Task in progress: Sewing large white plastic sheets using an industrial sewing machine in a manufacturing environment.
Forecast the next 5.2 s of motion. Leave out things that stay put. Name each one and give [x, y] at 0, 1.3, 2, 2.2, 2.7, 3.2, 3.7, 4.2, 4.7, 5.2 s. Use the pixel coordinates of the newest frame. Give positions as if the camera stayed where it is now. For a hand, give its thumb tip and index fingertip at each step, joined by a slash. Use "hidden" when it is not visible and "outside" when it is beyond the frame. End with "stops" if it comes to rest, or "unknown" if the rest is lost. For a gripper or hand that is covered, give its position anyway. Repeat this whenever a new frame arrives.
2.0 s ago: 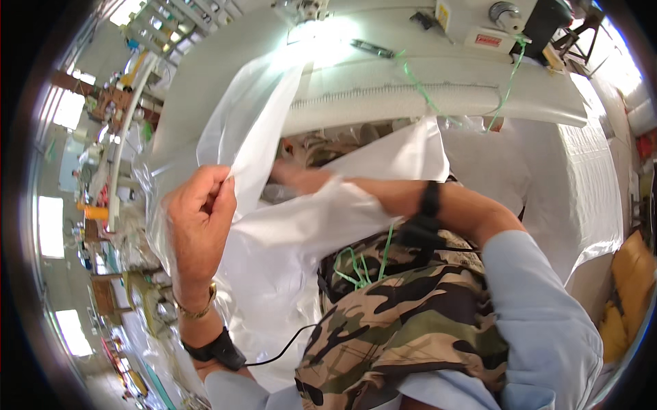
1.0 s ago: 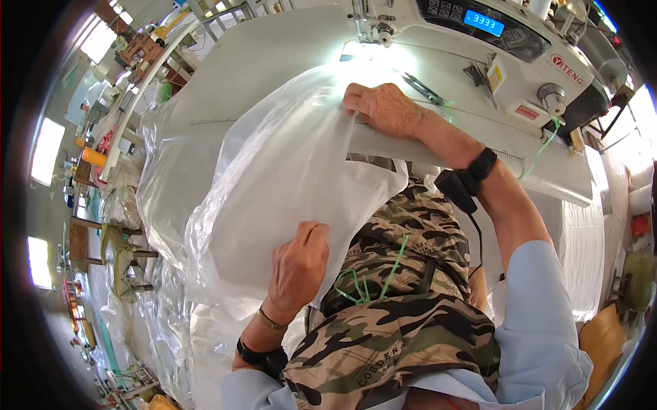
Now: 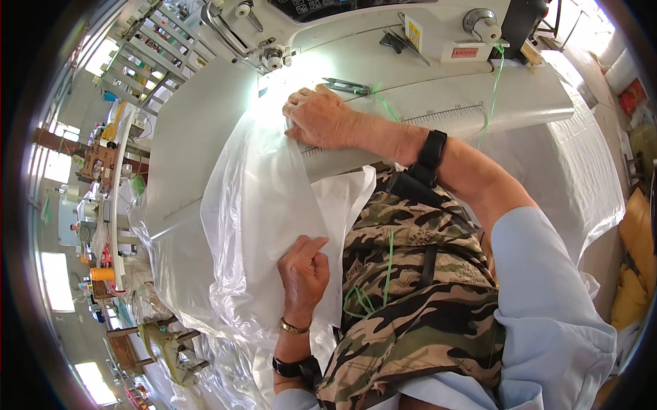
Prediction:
large translucent white plastic sheet: [265, 205] [249, 179] [267, 208] [267, 205] [266, 214] [271, 240] [281, 249] [234, 210] [253, 247] [262, 252]
left hand: [315, 254]/[324, 242] [310, 177]/[285, 145] [254, 292]/[220, 277] [302, 261]/[281, 236] [306, 256]/[303, 255] [336, 263]/[334, 264] [319, 273]/[321, 271] [227, 275]/[222, 263] [313, 287]/[313, 274] [321, 286]/[316, 272]
right hand: [291, 133]/[295, 117] [305, 122]/[301, 114] [328, 243]/[324, 230] [324, 260]/[318, 248] [368, 201]/[370, 188] [361, 298]/[363, 292] [356, 330]/[344, 324] [233, 304]/[218, 289] [341, 231]/[337, 226] [303, 139]/[288, 142]

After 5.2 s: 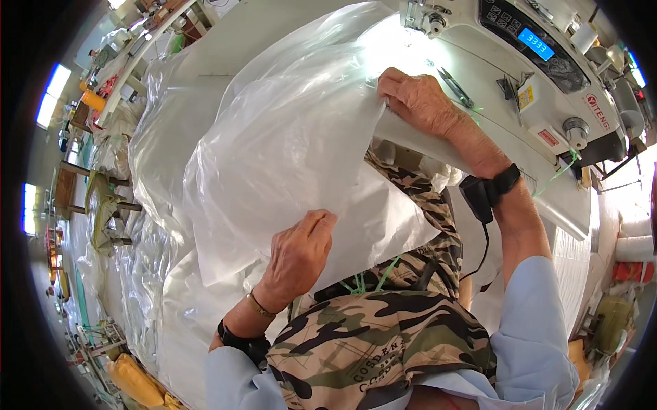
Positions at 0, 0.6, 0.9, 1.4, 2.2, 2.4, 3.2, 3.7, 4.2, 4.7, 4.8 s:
large translucent white plastic sheet: [287, 164] [304, 142] [317, 120] [306, 97] [274, 98] [286, 115] [299, 110] [300, 110] [303, 111] [310, 111] [308, 109]
left hand: [324, 232]/[331, 216] [330, 225]/[348, 209] [339, 201]/[355, 194] [369, 118]/[372, 120] [550, 108]/[556, 75] unknown
right hand: [393, 99]/[382, 91] [383, 88]/[387, 76] [383, 84]/[398, 78] [385, 88]/[395, 85] [400, 86]/[398, 78] [404, 78]/[401, 71] [402, 82]/[398, 73] [401, 79]/[396, 70] [395, 76]/[391, 67] stops

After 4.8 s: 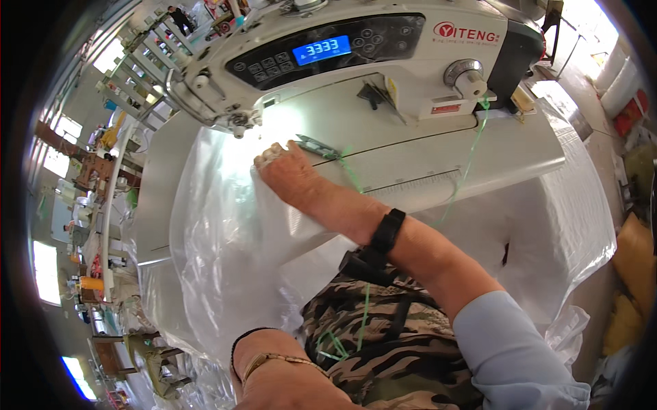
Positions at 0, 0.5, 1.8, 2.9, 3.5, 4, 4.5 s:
large translucent white plastic sheet: [231, 241] [238, 254] [234, 248] [234, 248] [238, 251] [229, 242] [246, 251]
left hand: [337, 358]/[323, 324] [339, 342]/[326, 305] [343, 350]/[331, 308] [349, 344]/[339, 295] [352, 350]/[342, 296] [357, 355]/[348, 301] [369, 370]/[334, 338]
right hand: [272, 174]/[265, 165] [270, 178]/[264, 169] [269, 182]/[262, 171] [265, 182]/[260, 169] [267, 178]/[263, 167] [264, 178]/[261, 168] outside

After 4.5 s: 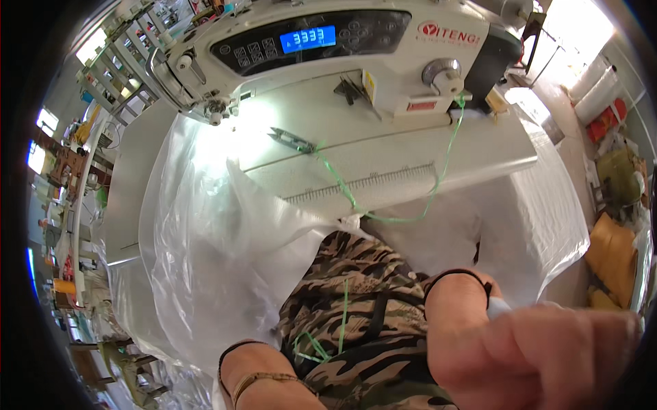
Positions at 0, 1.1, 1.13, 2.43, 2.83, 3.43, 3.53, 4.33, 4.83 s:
large translucent white plastic sheet: [216, 241] [216, 241] [216, 241] [216, 241] [216, 241] [216, 241] [216, 241] [210, 281] [202, 286]

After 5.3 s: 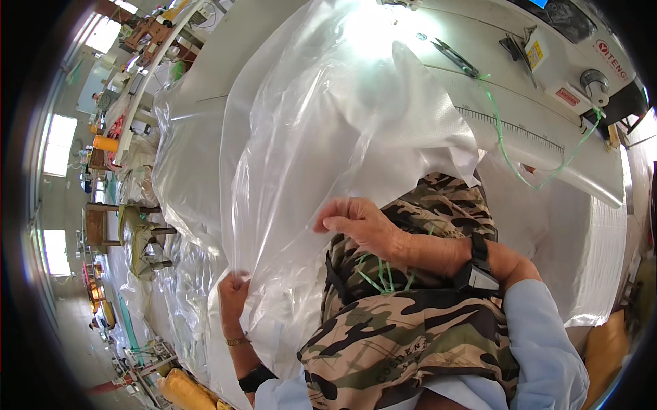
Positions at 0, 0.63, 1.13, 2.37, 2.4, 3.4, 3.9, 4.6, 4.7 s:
large translucent white plastic sheet: [303, 154] [310, 150] [308, 152] [317, 133] [318, 131] [318, 151] [285, 100] [293, 159] [294, 159]
left hand: [250, 284]/[246, 276] [365, 211]/[351, 182] [354, 203]/[358, 199] [343, 193]/[351, 196] [344, 193]/[352, 195] [378, 207]/[373, 210] [310, 175]/[320, 160] [356, 225]/[361, 208] [359, 225]/[363, 208]
right hand: [325, 226]/[317, 224] [341, 251]/[340, 250] [362, 227]/[364, 233] [468, 150]/[481, 144] [466, 151]/[478, 146] [361, 288]/[372, 276] [249, 221]/[242, 211] [342, 108]/[326, 89] [320, 107]/[301, 90]

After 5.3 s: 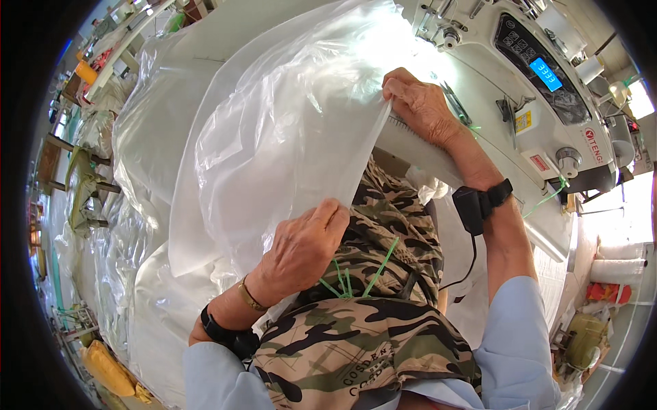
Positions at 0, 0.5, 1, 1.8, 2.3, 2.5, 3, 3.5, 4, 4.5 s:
large translucent white plastic sheet: [275, 154] [277, 137] [294, 106] [271, 100] [301, 118] [297, 128] [287, 118] [244, 90] [257, 89] [245, 97]
left hand: [329, 232]/[341, 213] [323, 223]/[336, 193] [325, 195]/[344, 182] [384, 84]/[381, 85] [370, 207]/[386, 187] [327, 250]/[339, 241] unknown
right hand: [399, 99]/[389, 94] [383, 93]/[381, 86] [381, 90]/[392, 84] [387, 97]/[389, 85] [404, 90]/[406, 71] [421, 119]/[414, 108] [380, 187]/[371, 188] [334, 179]/[326, 181] [364, 198]/[343, 201] [366, 231]/[366, 220]

